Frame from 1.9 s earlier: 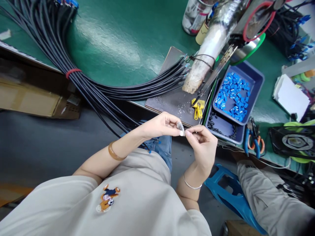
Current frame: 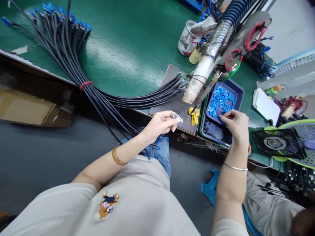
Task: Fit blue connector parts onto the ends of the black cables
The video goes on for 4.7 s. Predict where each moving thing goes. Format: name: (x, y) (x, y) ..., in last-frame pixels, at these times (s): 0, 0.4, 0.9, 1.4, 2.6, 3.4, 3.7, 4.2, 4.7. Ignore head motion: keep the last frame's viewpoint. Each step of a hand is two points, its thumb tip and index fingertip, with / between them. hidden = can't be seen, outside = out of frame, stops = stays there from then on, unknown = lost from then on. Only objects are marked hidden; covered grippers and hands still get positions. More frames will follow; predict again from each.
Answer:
black cable: (172, 117) (179, 120) (181, 120) (181, 116) stops
blue connector: (220, 117) (205, 122) (191, 121) (191, 117) stops
thin solder wire: (224, 100) (215, 93) hidden hidden hidden hidden hidden hidden hidden
left hand: (183, 121)/(179, 123) (188, 124)/(182, 126) (189, 124)/(185, 127) (190, 118)/(185, 123) (189, 116)/(183, 120) (189, 117)/(183, 120) (187, 118)/(184, 121) stops
right hand: (220, 117)/(223, 119) (210, 121)/(212, 126) (196, 126)/(195, 127) (191, 124)/(191, 126) (191, 119)/(192, 120) (191, 120)/(192, 121) (191, 122)/(191, 123) (191, 119)/(191, 120) (192, 119)/(192, 119)

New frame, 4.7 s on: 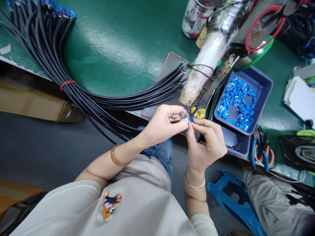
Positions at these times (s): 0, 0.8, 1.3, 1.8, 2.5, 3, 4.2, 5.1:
black cable: (177, 120) (176, 123) (175, 125) (174, 126) (175, 125) (177, 122) (176, 123) (177, 120)
blue connector: (192, 120) (188, 127) (189, 128) (188, 127) (189, 125) (192, 121) stops
left hand: (188, 122)/(183, 126) (186, 129)/(180, 130) (186, 130)/(179, 133) (182, 129)/(176, 133) (181, 125)/(172, 127) (184, 122)/(178, 126) (183, 124)/(175, 126) (185, 123)/(179, 126)
right hand: (191, 124)/(191, 126) (190, 132)/(192, 132) (191, 132)/(194, 132) (189, 132)/(188, 132) (219, 145)/(235, 141) (191, 129)/(192, 129) (190, 129)/(191, 130) (189, 129)/(190, 130)

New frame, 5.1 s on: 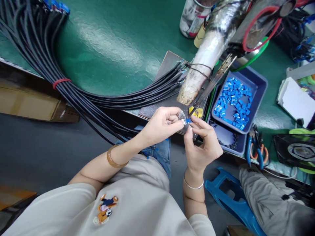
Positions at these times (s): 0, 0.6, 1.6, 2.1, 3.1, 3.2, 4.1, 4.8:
black cable: (175, 120) (172, 146) (169, 134) (167, 132) (167, 131) (168, 130) (174, 118) (174, 119)
blue connector: (189, 121) (191, 150) (187, 132) (185, 131) (184, 131) (184, 131) (190, 119) (190, 120)
left hand: (183, 122)/(178, 125) (181, 154)/(169, 159) (178, 137)/(175, 141) (178, 136)/(173, 141) (180, 135)/(177, 137) (181, 133)/(176, 137) (186, 121)/(183, 121) (186, 121)/(184, 123)
right hand: (187, 128)/(188, 129) (215, 138)/(216, 143) (184, 138)/(183, 139) (190, 138)/(189, 137) (216, 150)/(228, 148) (208, 145)/(215, 145) (188, 128)/(190, 129) (188, 129)/(189, 131)

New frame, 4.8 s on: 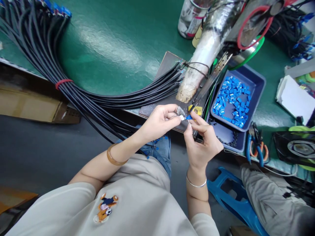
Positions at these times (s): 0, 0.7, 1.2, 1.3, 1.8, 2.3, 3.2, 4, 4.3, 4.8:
left hand: (185, 119)/(184, 120) (186, 118)/(182, 121) (186, 118)/(183, 120) (186, 119)/(183, 120) (187, 119)/(184, 120) (185, 120)/(182, 122) (184, 118)/(180, 123) (183, 117)/(183, 120) (184, 118)/(183, 120) (182, 125)/(177, 126)

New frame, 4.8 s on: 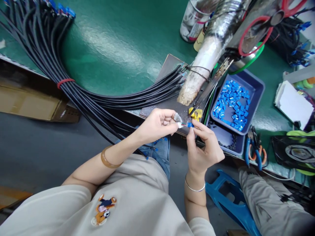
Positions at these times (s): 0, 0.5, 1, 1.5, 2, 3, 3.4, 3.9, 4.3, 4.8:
black cable: (173, 122) (170, 133) (168, 129) (174, 123) (176, 119) (176, 119) (175, 121) hidden hidden hidden
blue connector: (190, 125) (187, 133) (184, 132) (188, 125) (191, 120) (191, 120) (188, 123) hidden hidden hidden
black cable: hidden hidden hidden hidden hidden hidden hidden hidden (166, 113) (167, 127)
left hand: (182, 128)/(177, 128) (179, 136)/(179, 138) (180, 134)/(175, 138) (185, 129)/(180, 131) (187, 121)/(183, 124) (187, 121)/(181, 125) (182, 126)/(178, 128) (168, 116)/(170, 115) (169, 115)/(170, 112) (168, 132)/(170, 134)
right hand: (188, 130)/(189, 130) (187, 135)/(186, 139) (225, 148)/(239, 147) (188, 131)/(188, 133) (189, 127)/(190, 127) (189, 126)/(189, 126) (186, 130)/(188, 132) (211, 138)/(214, 141) unknown

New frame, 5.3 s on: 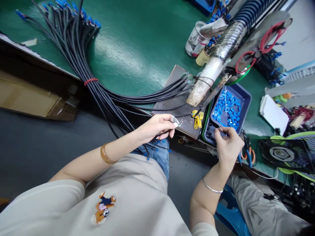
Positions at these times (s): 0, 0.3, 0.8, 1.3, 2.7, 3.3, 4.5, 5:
black cable: (170, 124) (179, 126) (180, 129) (177, 134) (179, 127) (178, 131) (177, 132) (176, 133)
small black plastic part: hidden (203, 131) (189, 132) (187, 136) (192, 127) (192, 129) (191, 132) (188, 134)
left hand: (181, 128)/(178, 128) (190, 131)/(186, 133) (195, 135)/(180, 141) (188, 138)/(186, 139) (186, 130)/(184, 126) (188, 132)/(181, 135) (187, 134)/(187, 136) (182, 136)/(184, 133)
right hand: (217, 129)/(218, 131) (204, 131)/(204, 129) (189, 130)/(188, 130) (188, 132)/(187, 134) (192, 128)/(191, 125) (193, 129)/(192, 128) (193, 130)/(192, 132) (190, 133)/(190, 135)

